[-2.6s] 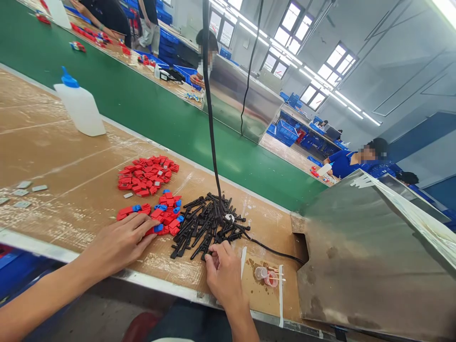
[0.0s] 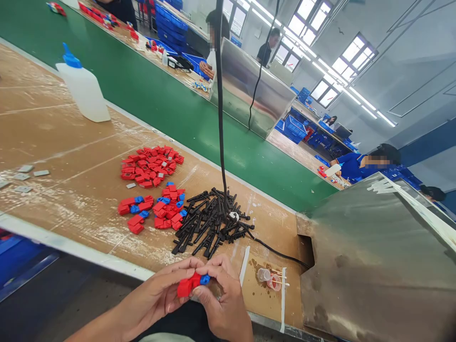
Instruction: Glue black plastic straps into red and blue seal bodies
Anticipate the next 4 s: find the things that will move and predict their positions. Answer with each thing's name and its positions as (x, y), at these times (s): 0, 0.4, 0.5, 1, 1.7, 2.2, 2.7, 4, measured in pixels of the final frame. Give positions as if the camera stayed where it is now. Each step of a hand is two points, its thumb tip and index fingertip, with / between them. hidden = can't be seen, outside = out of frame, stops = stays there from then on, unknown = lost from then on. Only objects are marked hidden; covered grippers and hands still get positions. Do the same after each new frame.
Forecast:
red and blue seal body: (192, 284) (179, 261) (174, 258) (181, 263) (189, 270) (225, 273) (229, 271) (221, 264)
black plastic strap: hidden hidden hidden (219, 254) (223, 271) (238, 294) (239, 290) hidden
left hand: (197, 267)/(203, 268) (174, 258)/(182, 251) (170, 256)/(178, 250) unknown
right hand: (194, 286)/(190, 273) (192, 275)/(194, 262) (205, 270)/(205, 260) (213, 261)/(209, 262) (222, 286)/(218, 280) (240, 307)/(230, 300) (243, 300)/(221, 303) (269, 305)/(265, 302)

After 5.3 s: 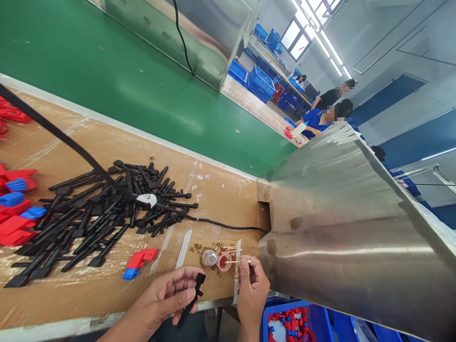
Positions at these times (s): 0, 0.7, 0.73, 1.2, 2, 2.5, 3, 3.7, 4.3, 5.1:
black plastic strap: (192, 297) (200, 299) (200, 299) (198, 302) (191, 304) (191, 307) (187, 304) (185, 304) (184, 302) (189, 301)
cotton swab: (237, 262) (239, 269) (237, 272) (225, 284) (207, 294) (210, 299) (206, 294) (241, 276) (232, 266) (242, 263)
left hand: (200, 287)/(205, 278) (207, 289)/(212, 283) (207, 289)/(212, 284) (205, 290)/(211, 285) (199, 294)/(202, 291) (196, 297)/(201, 294) (194, 292)/(198, 287) (191, 292)/(196, 287) (190, 293)/(196, 283) (194, 291)/(200, 283)
right hand: (243, 259)/(234, 264) (248, 265)/(241, 271) (247, 268)/(239, 275) (232, 285)/(221, 290) (213, 305)/(200, 306) (213, 304)/(206, 303) (209, 299)/(201, 299) (249, 279)/(238, 289) (236, 268)/(228, 273) (252, 258)/(246, 273)

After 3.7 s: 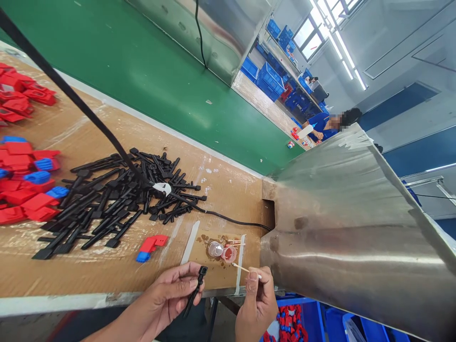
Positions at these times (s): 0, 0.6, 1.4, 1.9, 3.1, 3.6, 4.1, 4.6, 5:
red and blue seal body: (150, 247) (150, 247) (150, 247) (150, 247) (150, 247) (150, 247) (150, 247) (161, 239) (167, 243)
black plastic strap: (195, 291) (194, 289) (199, 288) (200, 289) (196, 294) (143, 318) (154, 327) (175, 337) (168, 341)
cotton swab: (246, 270) (238, 260) (246, 257) (226, 276) (237, 257) hidden hidden hidden hidden
left hand: (202, 280)/(204, 276) (200, 280)/(203, 272) (206, 279)/(208, 272) (208, 279)/(210, 273) (205, 284)/(208, 279) (137, 319)/(154, 303) unknown
right hand: (254, 273)/(243, 282) (243, 262)/(234, 265) (256, 253)/(249, 268) (235, 277)/(225, 283) (241, 259)/(246, 252) (169, 298)/(153, 308) (160, 322)/(152, 301) outside/(176, 326) outside/(161, 335)

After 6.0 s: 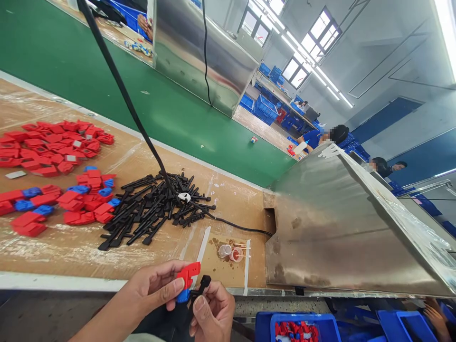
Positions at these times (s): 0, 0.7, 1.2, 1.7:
red and blue seal body: (186, 280) (185, 286) (182, 286) (179, 303)
black plastic strap: (199, 296) (185, 306) (178, 309) (164, 330)
left hand: (184, 279)/(196, 273) (187, 286)/(192, 284) (180, 290)/(190, 288) (186, 291)/(192, 313)
right hand: (197, 301)/(191, 297) (187, 309)/(185, 315) (176, 308)/(176, 316) outside/(190, 286)

